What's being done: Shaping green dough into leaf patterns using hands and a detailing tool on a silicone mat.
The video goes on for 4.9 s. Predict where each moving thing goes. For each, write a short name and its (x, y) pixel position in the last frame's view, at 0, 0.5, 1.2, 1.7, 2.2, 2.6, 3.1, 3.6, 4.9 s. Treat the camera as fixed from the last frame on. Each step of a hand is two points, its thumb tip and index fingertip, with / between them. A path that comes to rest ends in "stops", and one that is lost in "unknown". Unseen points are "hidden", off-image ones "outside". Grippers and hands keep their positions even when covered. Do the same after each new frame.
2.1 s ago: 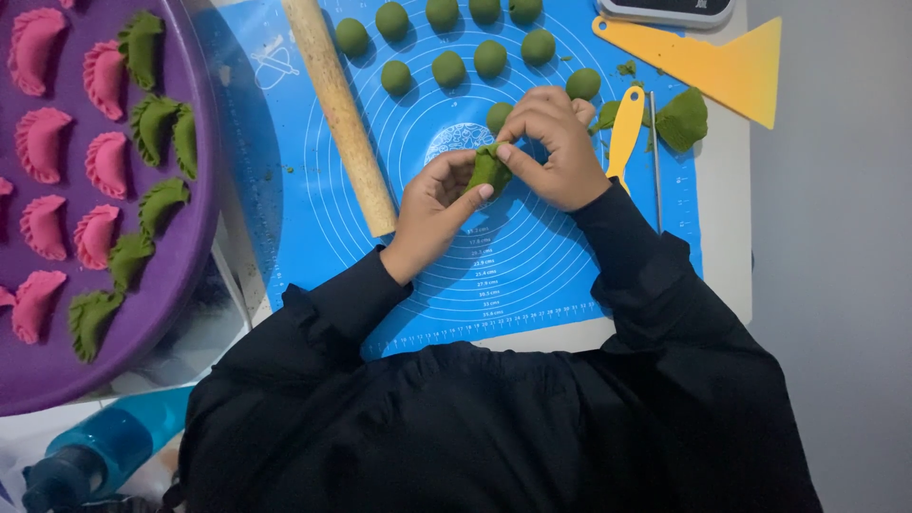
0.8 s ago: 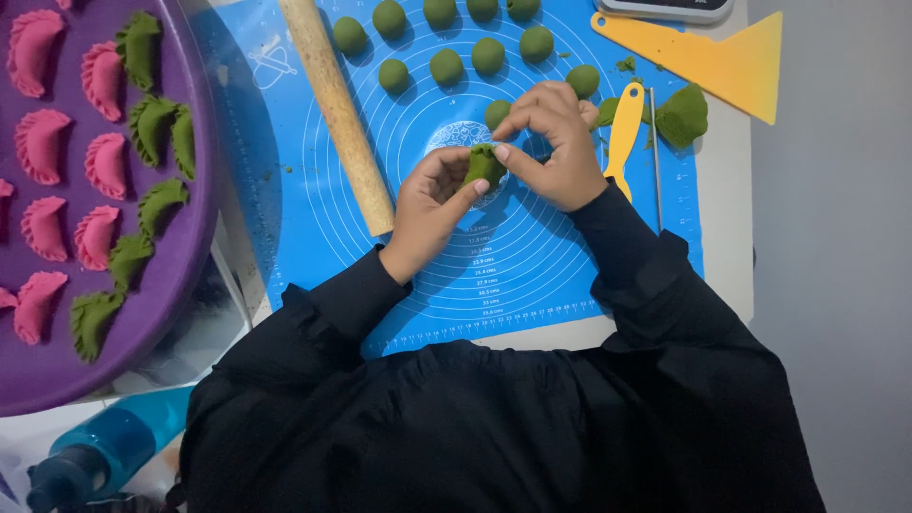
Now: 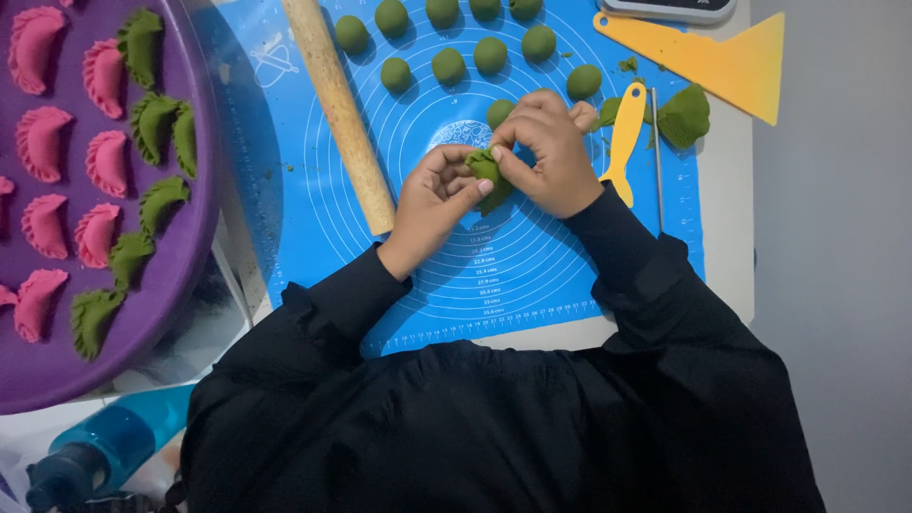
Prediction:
green crimped dumpling: (489, 178) (486, 173) (483, 166) (484, 167) (481, 166) stops

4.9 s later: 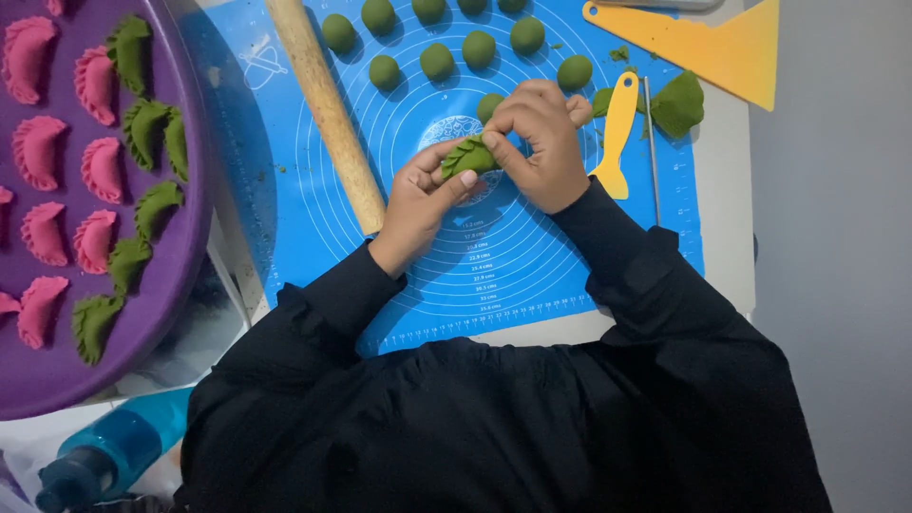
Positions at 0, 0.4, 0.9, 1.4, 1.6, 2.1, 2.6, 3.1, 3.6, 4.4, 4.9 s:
left hand: (470, 178)/(471, 139) (467, 174)/(468, 143) (468, 170)/(466, 142) (469, 168)/(462, 133) (469, 168)/(462, 133) (473, 172)/(465, 135) (469, 171)/(464, 135) (478, 173)/(469, 137) (466, 164)/(458, 133) stops
right hand: (485, 132)/(490, 142) (485, 132)/(486, 135) (481, 135)/(484, 131) (481, 132)/(479, 128) (482, 130)/(484, 141) (485, 128)/(493, 153) (485, 137)/(482, 124) (477, 140)/(493, 142) (484, 127)/(481, 132) (484, 128)/(481, 130) (487, 121)/(489, 136)

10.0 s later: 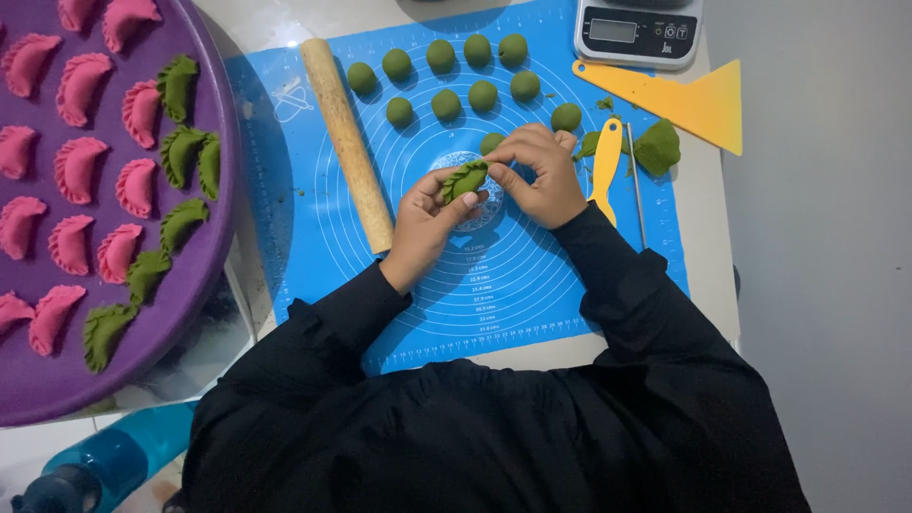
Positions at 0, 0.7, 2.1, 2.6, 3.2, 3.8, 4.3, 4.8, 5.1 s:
green crimped dumpling: (465, 181) (465, 179) (467, 181) (467, 181) (479, 215) (106, 219) (5, 317) outside (18, 359)
round purple tray: (91, 190) (91, 190) (91, 190) (91, 190) (91, 190) (91, 190) (91, 190) (91, 190) (40, 185)
left hand: (476, 196)/(470, 166) (475, 195)/(469, 165) (478, 198)/(472, 168) (477, 198)/(471, 168) (489, 229)/(484, 194) (139, 239)/(99, 214) (14, 336)/(11, 320) (4, 348)/outside (47, 352)/outside
right hand: (485, 161)/(482, 162) (493, 156)/(485, 161) (485, 170)/(495, 166) (488, 171)/(494, 168) (528, 164)/(507, 154) (509, 150)/(499, 152) (519, 149)/(513, 137) (299, 284)/(275, 285) (208, 356)/(125, 360)

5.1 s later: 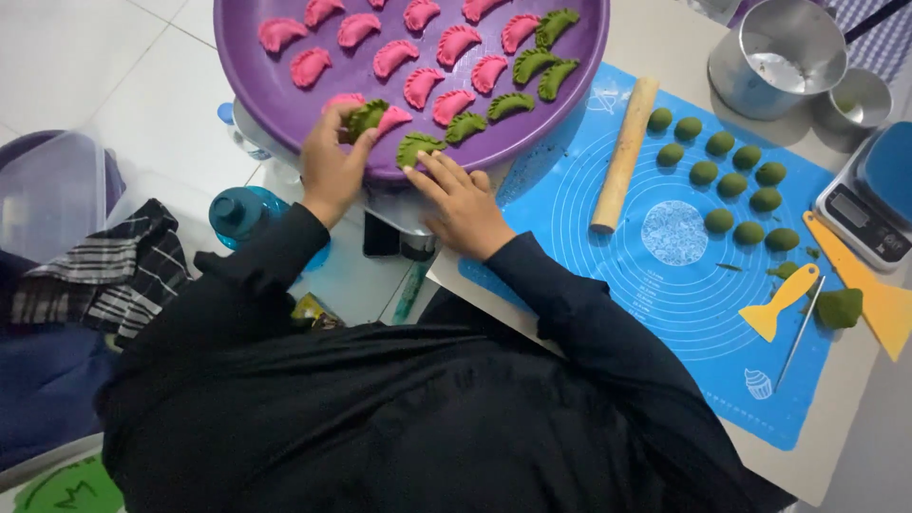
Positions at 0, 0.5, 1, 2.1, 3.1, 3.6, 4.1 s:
green crimped dumpling: (365, 118) (364, 116) (401, 134) (420, 138) (532, 180) (531, 186) (532, 188)
round purple tray: (412, 46) (422, 70) (432, 79) stops
pink crimped dumpling: (342, 103) (342, 103) (342, 103) (342, 103) (408, 133) (441, 148) hidden
left hand: (378, 128)/(362, 105) (369, 124)/(356, 105) (406, 133)/(394, 115) (419, 138)/(412, 117) (520, 126)/(512, 116) (440, 152)/(430, 148) (459, 122)/(438, 107)
right hand: (427, 214)/(406, 170) (501, 171)/(500, 159) (536, 176)/(548, 159) (538, 178)/(548, 158) (551, 171)/(568, 140) (537, 175)/(556, 144) (540, 177)/(555, 148)

